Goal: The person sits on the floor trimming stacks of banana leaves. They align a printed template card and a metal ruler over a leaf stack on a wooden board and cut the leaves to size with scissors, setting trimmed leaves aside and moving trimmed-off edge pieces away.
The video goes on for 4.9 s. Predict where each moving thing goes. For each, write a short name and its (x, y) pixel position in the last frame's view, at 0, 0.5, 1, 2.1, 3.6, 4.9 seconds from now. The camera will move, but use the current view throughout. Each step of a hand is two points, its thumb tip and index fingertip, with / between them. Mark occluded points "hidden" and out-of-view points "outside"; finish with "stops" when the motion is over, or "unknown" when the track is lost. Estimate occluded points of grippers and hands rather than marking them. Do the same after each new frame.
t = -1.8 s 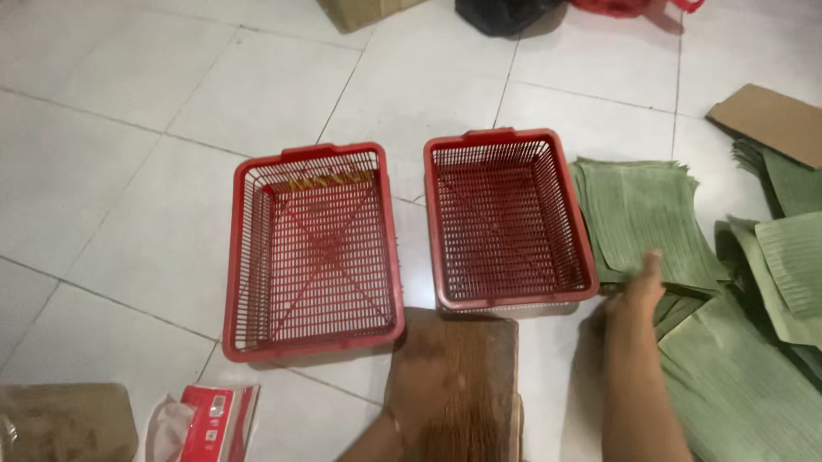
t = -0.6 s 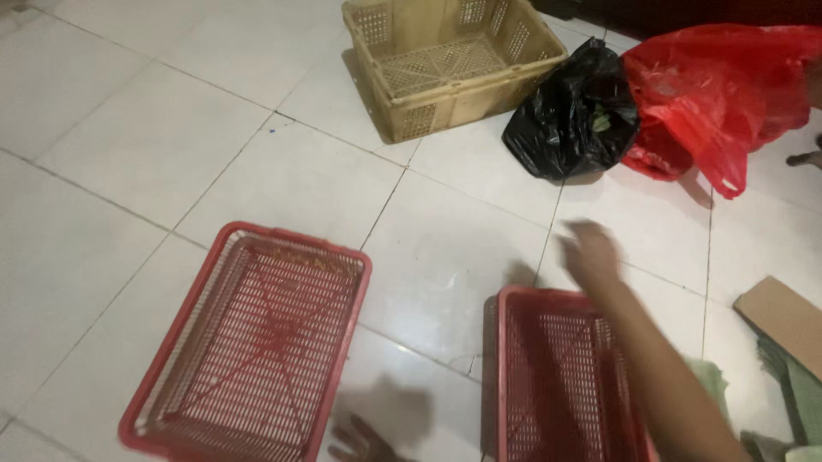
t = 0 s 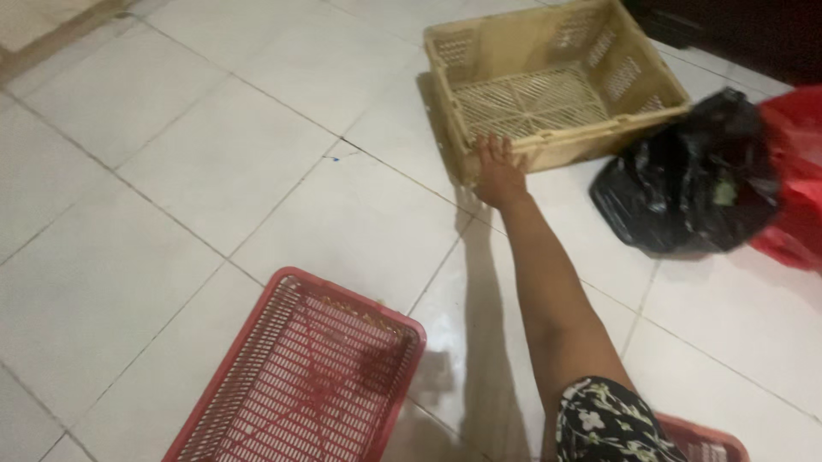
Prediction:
light red plastic basket: (308, 379) (308, 379) (292, 415) (87, 442) hidden hidden
dark red plastic basket: (700, 441) (700, 441) (700, 441) outside outside outside
tan plastic crate: (546, 87) (524, 165) (512, 291) outside stops
right hand: (469, 188)/(476, 126) (486, 258)/(500, 251) (515, 424)/(509, 394) outside unknown

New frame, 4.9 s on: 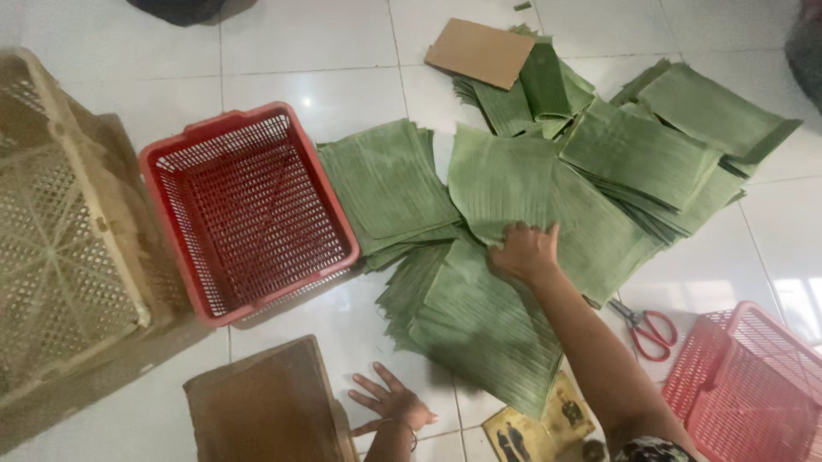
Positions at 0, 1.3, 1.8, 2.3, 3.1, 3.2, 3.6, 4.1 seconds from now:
large single banana leaf: (503, 182) (550, 228) stops
stack of banana leaves: (638, 160) (638, 160) (626, 158) (663, 175) (648, 168) stops
right hand: (492, 247)/(512, 233) (660, 215)/(655, 210) (646, 190)/(699, 203) (678, 209)/(696, 227) (652, 206)/(699, 236) (652, 204)/(698, 234) (648, 205)/(692, 229) (652, 207)/(700, 225)

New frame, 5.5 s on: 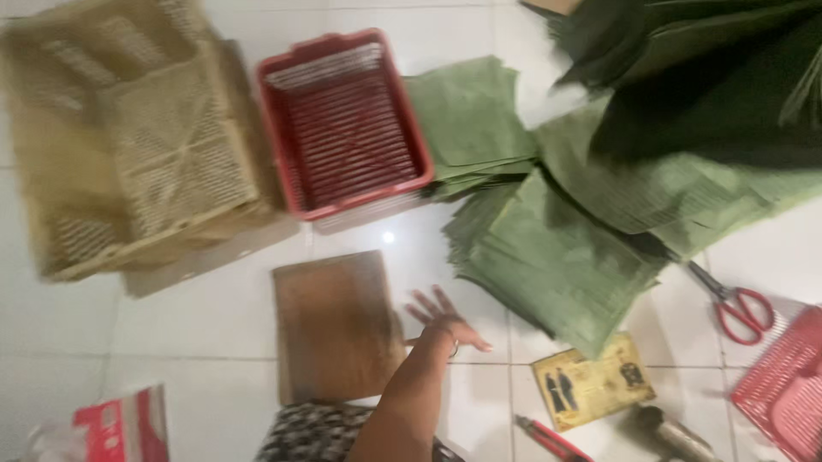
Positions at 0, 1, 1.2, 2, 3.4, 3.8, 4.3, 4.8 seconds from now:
stack of banana leaves: (706, 83) (345, 343) (343, 349) (346, 346) (343, 336) stops
left hand: (486, 348)/(438, 289) (318, 355)/(303, 333) (326, 395)/(299, 359) (270, 367)/(269, 359) (335, 362)/(302, 340) stops
right hand: (703, 80)/outside (494, 341)/(483, 295) outside (542, 389)/(549, 374) (389, 333)/(397, 319) (357, 359)/(357, 335) (378, 337)/(394, 310) (347, 368)/(346, 345)

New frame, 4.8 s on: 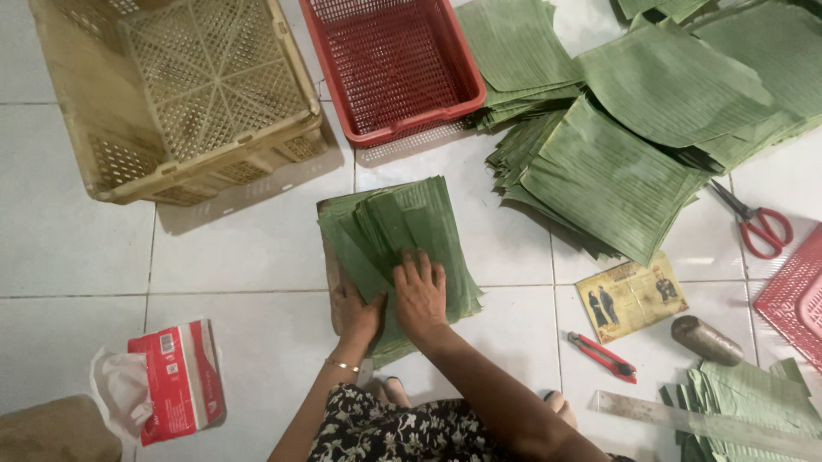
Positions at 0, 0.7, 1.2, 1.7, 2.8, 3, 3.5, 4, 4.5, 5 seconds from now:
stack of banana leaves: (398, 261) (397, 260) (328, 283) (388, 235) (274, 226) (269, 224) (374, 260) (394, 260) (398, 260) (381, 223)
banana leaf sheet: hidden hidden hidden hidden (414, 282) (420, 279) (553, 294) stops
left hand: (385, 292)/(345, 269) (344, 260)/(331, 235) (296, 259)/(341, 229) (365, 264)/(347, 235) (267, 264)/(234, 251) (268, 264)/(235, 252) (347, 276)/(339, 264) (375, 270)/(338, 253) (374, 267)/(349, 244) (363, 270)/(355, 240)
right hand: (404, 289)/(402, 268) (429, 264)/(428, 228) (410, 279)/(396, 240) (430, 248)/(443, 211) (447, 229)/(450, 229) (466, 224)/(465, 221) (483, 234)/(479, 229) (424, 257)/(441, 223) (412, 267)/(417, 229) (431, 255)/(440, 211)

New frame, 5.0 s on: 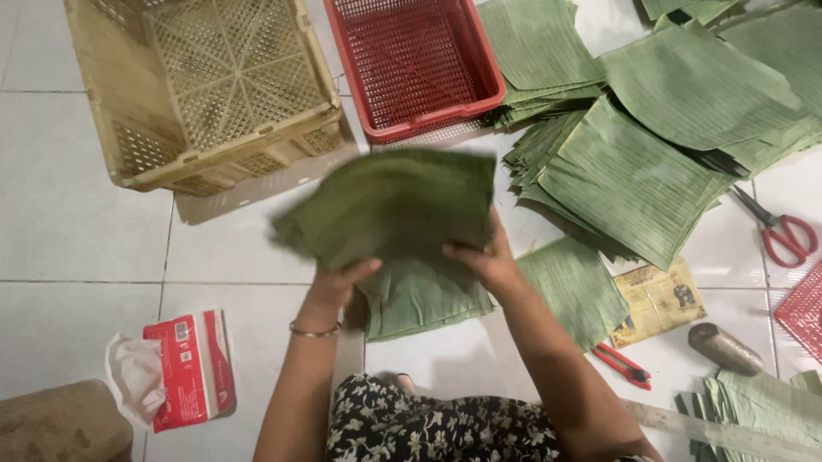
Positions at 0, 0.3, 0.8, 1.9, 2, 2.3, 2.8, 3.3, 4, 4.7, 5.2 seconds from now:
stack of banana leaves: (398, 218) (415, 229) (341, 231) (500, 195) (476, 200) (431, 205) (416, 232) (408, 230) (396, 215) (400, 273) (398, 257)
banana leaf sheet: hidden hidden hidden hidden hidden hidden hidden hidden (501, 205) (575, 288) (575, 288)
left hand: (377, 265)/(370, 235) (383, 247)/(375, 225) (325, 263)/(317, 251) (383, 255)/(338, 226) (383, 246)/(346, 214) (398, 253)/(384, 208) (391, 245)/(386, 237) (375, 234)/(379, 219) (371, 223)/(369, 214) (369, 261)/(358, 242) (374, 254)/(350, 243)
right hand: (447, 252)/(457, 208) (439, 240)/(435, 223) (448, 250)/(470, 233) (560, 200)/(562, 165) (533, 203)/(537, 168) (463, 241)/(473, 200) (445, 243)/(442, 226) (434, 253)/(457, 232) (574, 213)/(566, 200) (434, 285)/(441, 262) (430, 260)/(457, 228)

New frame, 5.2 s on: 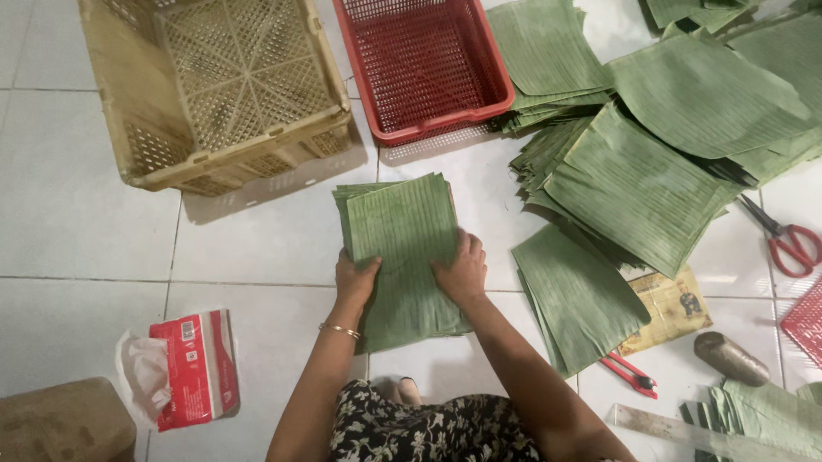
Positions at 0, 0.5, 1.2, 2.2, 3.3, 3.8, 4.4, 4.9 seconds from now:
stack of banana leaves: (403, 261) (401, 263) (410, 230) (391, 264) (413, 246) (394, 244) (392, 243) (406, 253)
banana leaf sheet: hidden hidden hidden (540, 269) (563, 286) stops
left hand: (379, 257)/(356, 245) (381, 264)/(365, 249) (381, 271)/(367, 237) (370, 293)/(368, 274) (366, 240)/(365, 212) (323, 252)/(315, 246) (340, 272)/(340, 267) (348, 278)/(343, 261)
right hand: (435, 264)/(462, 233) (432, 258)/(461, 227) (449, 262)/(461, 225) (565, 275)/(574, 258) (418, 280)/(428, 269) (463, 269)/(462, 273) (443, 223)/(452, 214) (460, 242)/(465, 239)

